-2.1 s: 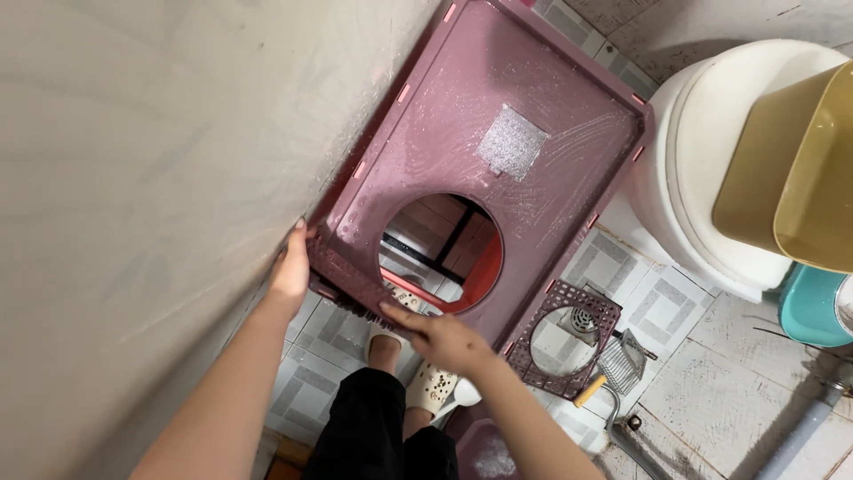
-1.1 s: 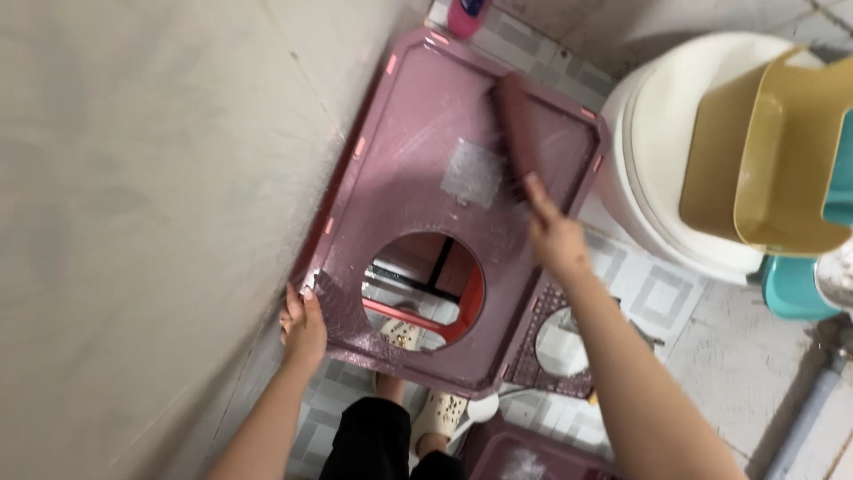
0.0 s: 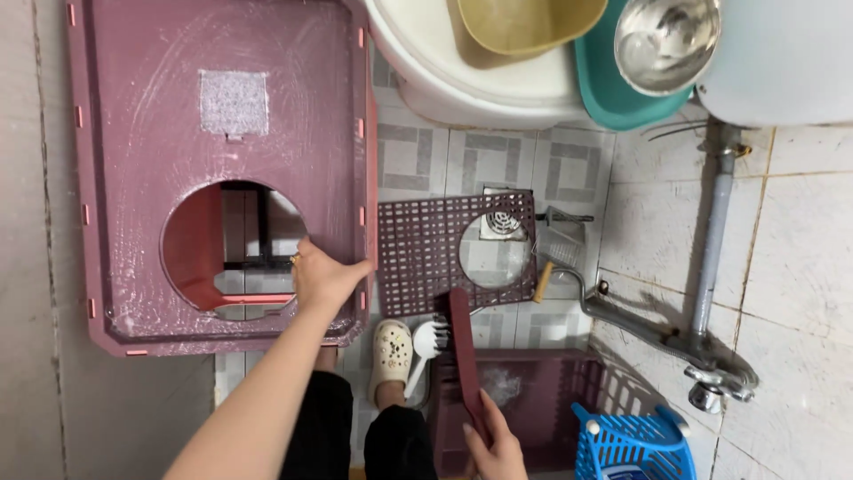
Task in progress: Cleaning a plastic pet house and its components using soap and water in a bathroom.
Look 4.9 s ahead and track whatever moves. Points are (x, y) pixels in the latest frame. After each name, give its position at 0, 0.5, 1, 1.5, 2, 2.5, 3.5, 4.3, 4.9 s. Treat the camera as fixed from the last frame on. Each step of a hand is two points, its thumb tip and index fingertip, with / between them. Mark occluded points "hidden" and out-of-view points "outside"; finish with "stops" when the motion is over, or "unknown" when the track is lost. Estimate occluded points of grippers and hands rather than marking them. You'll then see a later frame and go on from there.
pink plastic pet house with purple lid: (227, 167) (262, 242) (238, 243) (237, 227) (228, 245) (200, 233) (238, 225) (227, 194) (184, 199)
maroon scrub brush: (464, 353) (390, 327) (363, 333) (323, 332) (365, 241) (335, 155) (519, 245) (317, 125) (249, 64)
left hand: (368, 267)/(309, 247) (300, 320)/(251, 304) (260, 322)/(223, 300) (267, 319)/(240, 294) (276, 376)/(226, 328) (281, 374)/(240, 323) (211, 48)/(237, 134) (51, 12)/(123, 109) outside/(23, 123)
right hand: (470, 434)/(483, 396) (410, 388)/(412, 358) (361, 429)/(366, 384) (337, 432)/(344, 389) (357, 315)/(366, 278) (333, 246)/(348, 207) (517, 305)/(523, 273) (361, 220)/(352, 173) (280, 162)/(285, 116)

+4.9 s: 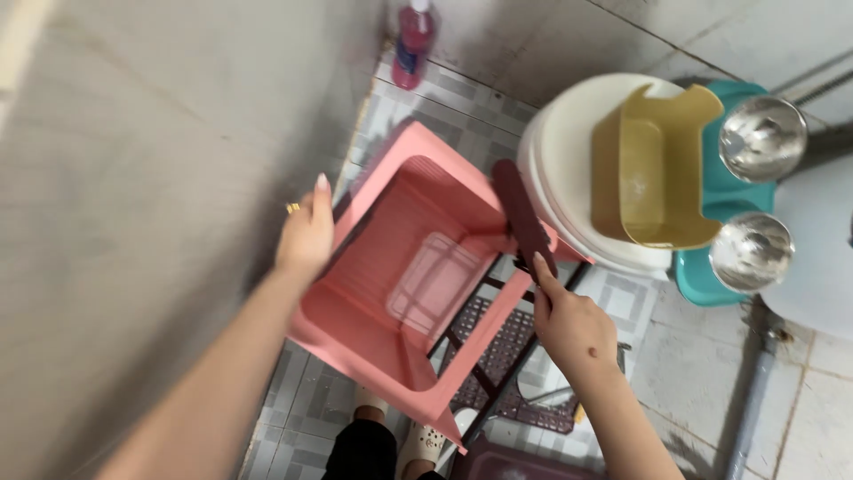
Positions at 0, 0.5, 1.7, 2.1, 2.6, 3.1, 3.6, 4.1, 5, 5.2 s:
pink plastic pet house with purple lid: (420, 280) (439, 280) (433, 255) (412, 258) (399, 257) (401, 285) (405, 309) (423, 334) (415, 316) (418, 313)
maroon scrub brush: (522, 224) (399, 206) (461, 421) (471, 355) (443, 388) (598, 403) (535, 412) (503, 393) (457, 355) (422, 353)
left hand: (323, 180)/(326, 202) (245, 311)/(286, 299) (326, 336)/(346, 293) (341, 326)/(343, 325) (318, 355)/(324, 340) (366, 402)/(358, 382) (397, 394)/(379, 367) (451, 388)/(431, 377) (419, 320)/(393, 334) (418, 320)/(399, 334)
right hand: (534, 289)/(527, 255) (435, 281)/(422, 232) (546, 446)/(500, 420) (542, 403)/(510, 371) (503, 452)/(483, 414) outside/(599, 452) outside/(533, 453) (485, 432)/(494, 420) (438, 428)/(460, 393) (417, 447)/(438, 408)

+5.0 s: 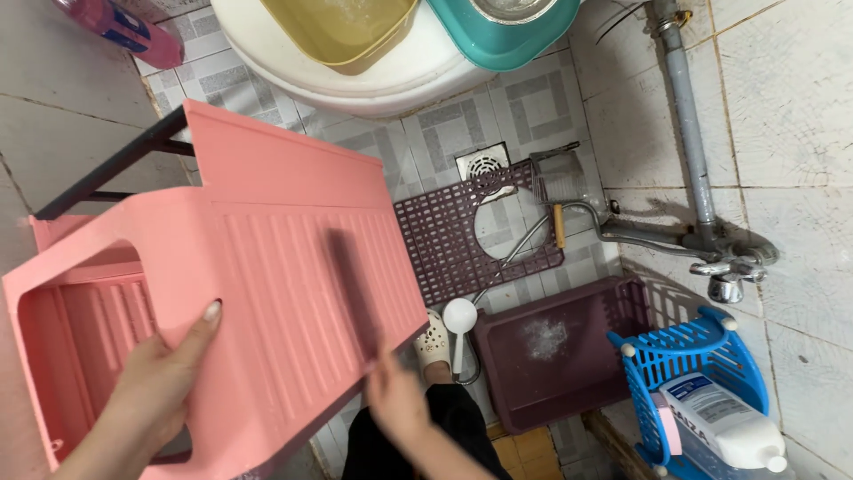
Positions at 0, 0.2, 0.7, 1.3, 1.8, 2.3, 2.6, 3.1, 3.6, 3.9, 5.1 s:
pink plastic pet house with purple lid: (220, 307) (217, 302) (228, 297) (226, 330) (186, 327) (200, 305) (242, 278) (234, 295) (239, 285) (240, 260) (238, 260)
maroon scrub brush: (355, 296) (302, 322) (298, 380) (304, 244) (275, 371) (406, 158) (452, 214) (465, 207) (483, 255) (464, 279) (369, 280)
left hand: (209, 313)/(215, 337) (203, 315)/(218, 334) (200, 323)/(209, 349) (222, 368)/(227, 395) (95, 376)/(238, 341) (337, 375)/(309, 331) (315, 395)/(318, 365) (313, 426)/(307, 395) (224, 430)/(232, 409) (196, 400)/(211, 380) (340, 202)/(298, 168)
right hand: (368, 378)/(379, 330) (342, 413)/(352, 362) (359, 441)/(376, 437) (335, 326)/(349, 281) (377, 415)/(353, 365) (442, 259)/(442, 207) (494, 305)/(497, 254) (516, 312)/(518, 255) (519, 321)/(521, 293) (476, 332)/(477, 318) (383, 326)/(388, 306)

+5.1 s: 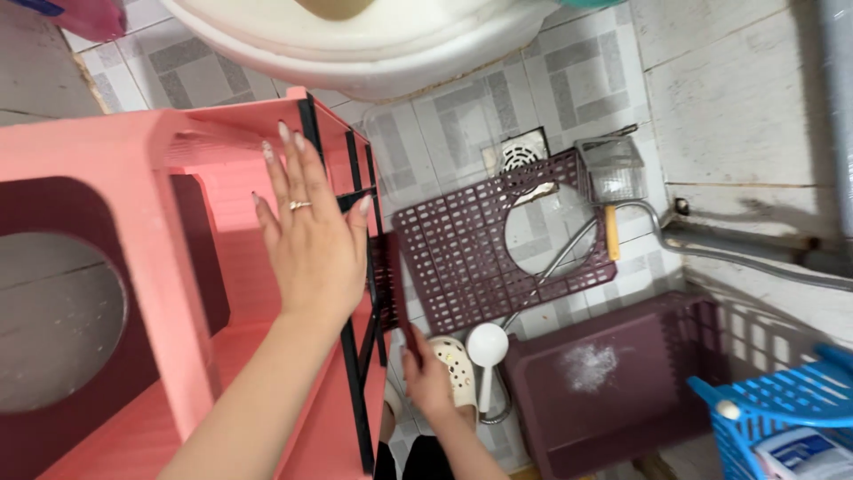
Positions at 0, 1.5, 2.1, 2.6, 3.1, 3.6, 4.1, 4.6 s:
pink plastic pet house with purple lid: (193, 287) (119, 264) (112, 278) (94, 279) (115, 291) (84, 281) (89, 261) (53, 267)
maroon scrub brush: (393, 293) (415, 175) (362, 139) (412, 178) (451, 257) (359, 362) (416, 162) (281, 298)
left hand: (363, 203)/(302, 145) (137, 415)/(91, 347) (131, 408)/(88, 345) (94, 436)/(88, 354) (99, 448)/(120, 372) (68, 450)/(87, 377) (61, 446)/(68, 370) (20, 434)/(34, 356)
right hand: (406, 357)/(414, 328) (510, 325)/(488, 244) (466, 229)/(456, 163) (459, 201)/(471, 196) (488, 268)/(500, 269) (376, 385)/(402, 382) (451, 192)/(463, 193) (313, 337)/(327, 314)

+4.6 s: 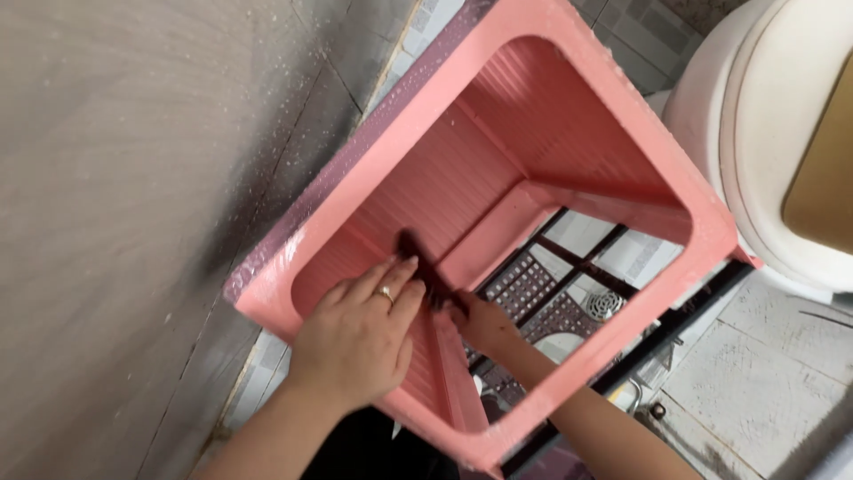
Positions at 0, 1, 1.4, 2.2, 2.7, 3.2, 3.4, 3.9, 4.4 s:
pink plastic pet house with purple lid: (486, 233) (470, 231) (467, 233) (473, 231) (467, 233) (463, 233) (458, 233) (483, 260) (470, 265)
maroon scrub brush: (429, 273) (418, 359) (411, 312) (443, 326) (468, 348) (468, 319) (497, 300) (723, 323) (447, 182)
left hand: (414, 324)/(415, 273) (398, 325)/(407, 277) (399, 327)/(407, 278) (402, 321)/(409, 276) (402, 319)/(408, 278) (406, 327)/(413, 285) (405, 322)/(405, 284) (402, 308)/(425, 272) (316, 245)/(311, 171)
right hand: (457, 314)/(459, 299) (495, 393)/(469, 374) (443, 336)/(422, 320) (484, 356)/(476, 355) (519, 402)/(506, 391) (499, 323)/(495, 323) (548, 339)/(544, 337) outside (464, 201)/(477, 204)

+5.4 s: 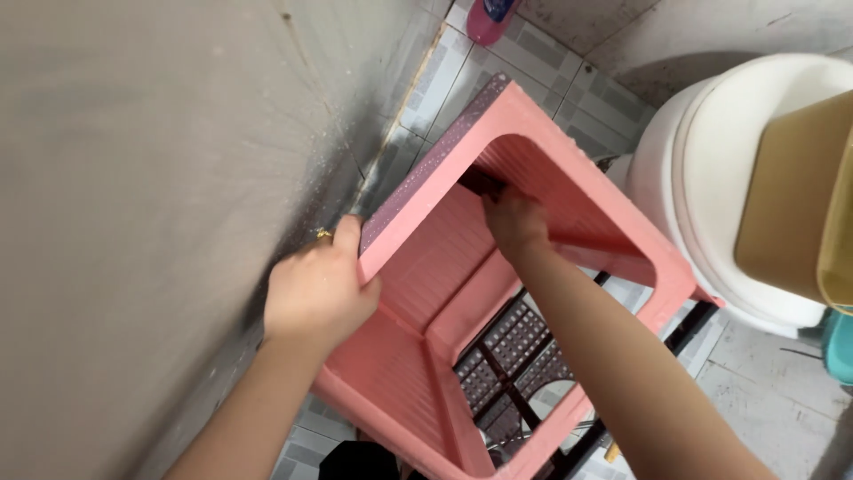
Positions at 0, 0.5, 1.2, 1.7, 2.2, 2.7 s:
pink plastic pet house with purple lid: (507, 293) (481, 305) (438, 274) (405, 272) (404, 273) (379, 254)
maroon scrub brush: (481, 184) (515, 189) (690, 282) (533, 368) (547, 368) (500, 287)
left hand: (372, 280)/(347, 229) (372, 260)/(347, 226) (305, 262)/(286, 238) (293, 268)/(268, 218) (293, 275)/(275, 239) (250, 268)/(251, 268)
right hand: (485, 208)/(504, 208) (547, 236)/(560, 245) (789, 449)/(770, 363) (611, 436)/(593, 393) (530, 427)/(533, 423) (511, 322)/(510, 316)

